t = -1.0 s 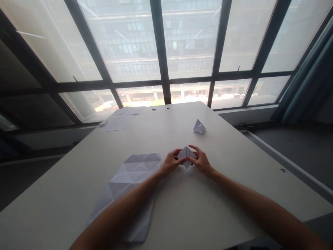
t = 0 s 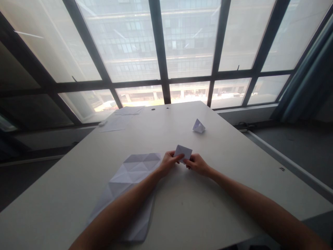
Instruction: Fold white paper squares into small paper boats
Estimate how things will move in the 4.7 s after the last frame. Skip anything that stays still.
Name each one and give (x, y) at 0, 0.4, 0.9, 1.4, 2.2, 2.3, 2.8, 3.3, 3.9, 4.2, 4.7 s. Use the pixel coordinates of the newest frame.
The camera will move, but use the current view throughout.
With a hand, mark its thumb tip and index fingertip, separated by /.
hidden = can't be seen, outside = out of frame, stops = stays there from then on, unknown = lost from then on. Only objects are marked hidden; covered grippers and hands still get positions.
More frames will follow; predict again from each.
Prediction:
white folded paper boat: (183, 153) (183, 154) (183, 158) (182, 158) (183, 153) (184, 154) (182, 157) (181, 155) (184, 159) (184, 163) (184, 163)
left hand: (183, 155)/(184, 157) (185, 158)/(185, 160) (180, 151)/(181, 156) (178, 149)/(180, 154) (185, 157)/(184, 160) (185, 157)/(184, 161) (181, 152)/(182, 156) (181, 152)/(182, 156) (185, 156)/(185, 161) (186, 157)/(183, 165) (183, 153)/(181, 163)
right hand: (184, 160)/(186, 165) (184, 161)/(186, 166) (185, 165)/(189, 168) (184, 167)/(188, 170) (184, 161)/(186, 165) (184, 162)/(185, 165) (185, 165)/(187, 167) (184, 162)/(188, 167) (185, 160)/(189, 165) (186, 157)/(190, 163) (187, 156)/(192, 163)

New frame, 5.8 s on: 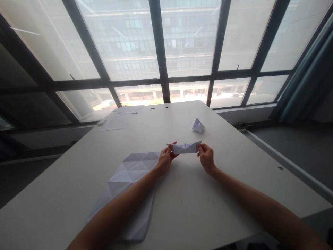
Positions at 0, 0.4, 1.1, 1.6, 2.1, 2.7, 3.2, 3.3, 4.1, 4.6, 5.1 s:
white folded paper boat: (185, 148) (184, 147) (181, 149) (182, 151) (181, 163) (185, 156) (185, 159) (185, 160) (185, 160) (186, 160) (187, 162)
left hand: (171, 144)/(176, 143) (168, 143)/(174, 142) (173, 144)/(174, 142) (175, 146)/(176, 143) (179, 148)/(182, 146) (185, 154)/(185, 147) (186, 159)/(186, 153) (186, 159)/(187, 155) (186, 160)/(186, 156) (187, 159)/(187, 158) (185, 161)/(187, 161)
right hand: (198, 144)/(197, 149) (198, 144)/(198, 148) (193, 149)/(192, 150) (196, 147)/(193, 146) (191, 151)/(191, 152) (191, 156)/(189, 148) (188, 158)/(187, 149) (188, 158)/(187, 149) (187, 159)/(185, 152) (187, 158)/(186, 152) (188, 158)/(188, 159)

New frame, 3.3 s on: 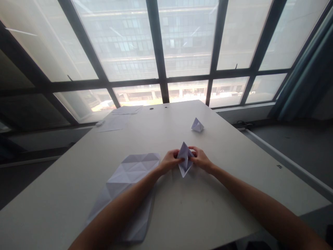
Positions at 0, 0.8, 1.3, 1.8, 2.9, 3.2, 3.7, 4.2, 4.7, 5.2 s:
left hand: (186, 159)/(186, 155) (186, 160)/(186, 156) (186, 159)/(186, 157) (185, 161)/(187, 161) (184, 155)/(187, 159) (185, 158)/(186, 161) stops
right hand: (187, 158)/(186, 149) (186, 159)/(185, 152) (187, 158)/(185, 151) (187, 158)/(187, 159) (189, 160)/(185, 156) (188, 158)/(185, 157) (188, 157)/(186, 154) (188, 157)/(188, 153) (192, 151)/(194, 153) (189, 157)/(191, 161)

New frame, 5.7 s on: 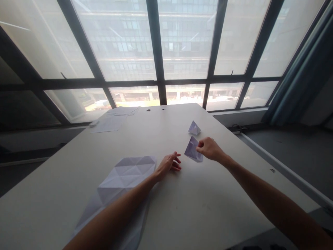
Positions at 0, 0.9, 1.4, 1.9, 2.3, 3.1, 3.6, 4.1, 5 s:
white folded paper boat: (194, 150) (208, 128) stops
creased white paper sheet: (121, 197) (121, 197) (121, 197) (121, 197) (121, 197) (121, 197) (121, 197) (126, 203) (181, 179)
left hand: (177, 152)/(182, 156) (180, 158)/(182, 162) (180, 158)/(181, 161) (181, 158)/(182, 162) (181, 160)/(182, 160) (175, 162)/(177, 161) (167, 151)/(168, 151) (141, 162)/(145, 163) (163, 166)/(169, 160)
right hand: (197, 148)/(199, 151) (209, 126)/(211, 124) (216, 124)/(216, 125) (223, 125)/(220, 124) (189, 157)/(185, 157) (184, 165)/(179, 166) (169, 159)/(167, 159) (150, 162)/(148, 160) (187, 147)/(189, 148)

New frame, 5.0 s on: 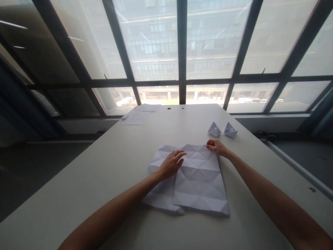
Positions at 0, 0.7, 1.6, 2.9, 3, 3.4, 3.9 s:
creased white paper sheet: (199, 175) (208, 178) (207, 169) (207, 160) (207, 159) (212, 154) (209, 164)
left hand: (182, 160)/(187, 155) (183, 154)/(187, 150) (205, 174)/(206, 156) (194, 148)/(193, 150) (193, 146)/(191, 150) (199, 151)/(189, 137) (197, 153)/(199, 152)
right hand: (205, 146)/(207, 147) (209, 148)/(209, 149) (208, 164)/(205, 153) (217, 154)/(217, 156) (218, 152)/(217, 153) (222, 148)/(222, 150) (217, 154)/(216, 153)

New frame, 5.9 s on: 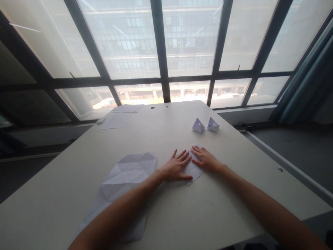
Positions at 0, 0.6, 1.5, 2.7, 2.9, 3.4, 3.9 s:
left hand: (193, 180)/(194, 157) (191, 171)/(193, 155) (188, 165)/(188, 155) (188, 167)/(188, 152) (186, 163)/(187, 154) (186, 159)/(186, 157) (185, 157)/(186, 157)
right hand: (193, 160)/(191, 149) (192, 163)/(190, 151) (193, 164)/(194, 149) (194, 168)/(191, 151) (194, 165)/(190, 153) (194, 160)/(190, 157) (195, 159)/(190, 157)

